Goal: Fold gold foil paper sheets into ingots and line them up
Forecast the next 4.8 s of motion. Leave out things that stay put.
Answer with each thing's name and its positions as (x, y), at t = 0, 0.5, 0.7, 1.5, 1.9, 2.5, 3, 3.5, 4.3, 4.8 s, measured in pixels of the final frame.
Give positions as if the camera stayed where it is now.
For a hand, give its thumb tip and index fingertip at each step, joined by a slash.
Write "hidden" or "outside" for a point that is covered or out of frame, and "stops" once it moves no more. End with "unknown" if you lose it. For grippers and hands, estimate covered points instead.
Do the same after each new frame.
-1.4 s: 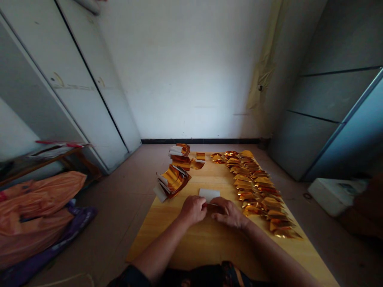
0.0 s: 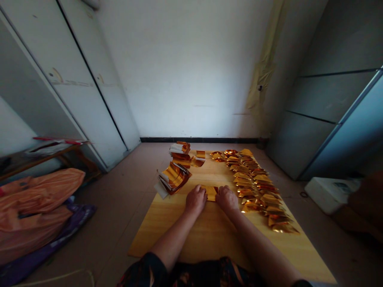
left hand: (205, 194)/(206, 193) (206, 196)/(207, 194) (206, 195)/(207, 195) (206, 199)/(205, 194) (201, 197)/(206, 192) (205, 199)/(206, 191) (203, 185)/(200, 190) (203, 185)/(200, 188) (202, 185)/(200, 187) (203, 184)/(200, 185)
right hand: (220, 194)/(219, 194) (221, 193)/(220, 188) (217, 193)/(215, 196) (214, 199)/(215, 195) (221, 197)/(216, 195) (219, 200)/(217, 198) (218, 189)/(219, 191) stops

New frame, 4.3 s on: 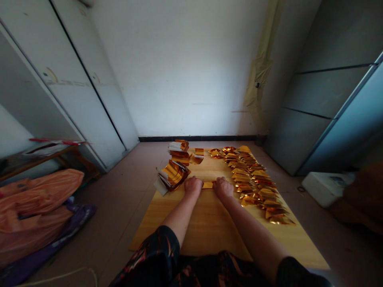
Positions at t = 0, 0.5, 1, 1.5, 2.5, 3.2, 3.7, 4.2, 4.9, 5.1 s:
left hand: (201, 182)/(199, 184) (202, 181)/(199, 182) (203, 183)/(199, 182) (206, 188)/(199, 184) (201, 189)/(200, 184) (200, 188)/(202, 182) (200, 188)/(203, 188) stops
right hand: (216, 183)/(218, 183) (214, 183)/(213, 185) (213, 185)/(213, 185) (212, 187)/(213, 185) (217, 185)/(215, 182) (219, 185)/(216, 180) (217, 188)/(213, 184) (217, 189)/(214, 187) stops

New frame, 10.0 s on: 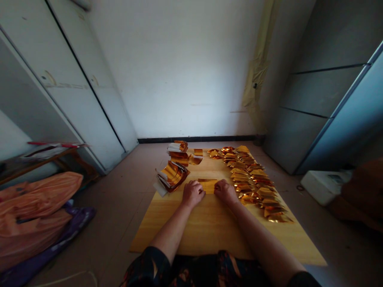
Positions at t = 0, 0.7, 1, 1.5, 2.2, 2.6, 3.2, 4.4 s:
left hand: (203, 192)/(202, 192) (202, 191)/(202, 184) (203, 192)/(203, 187) (201, 197)/(203, 194) stops

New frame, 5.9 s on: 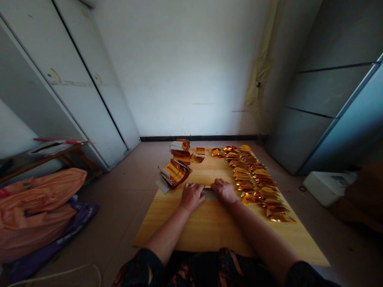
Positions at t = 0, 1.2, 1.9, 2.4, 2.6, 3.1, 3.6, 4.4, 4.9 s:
left hand: (204, 195)/(205, 188) (204, 194)/(205, 193) (204, 195)/(205, 192) (204, 194)/(205, 192) (203, 193)/(205, 191) (202, 193)/(207, 193) (208, 198)/(208, 196) (205, 196)/(207, 194) (204, 199)/(207, 199)

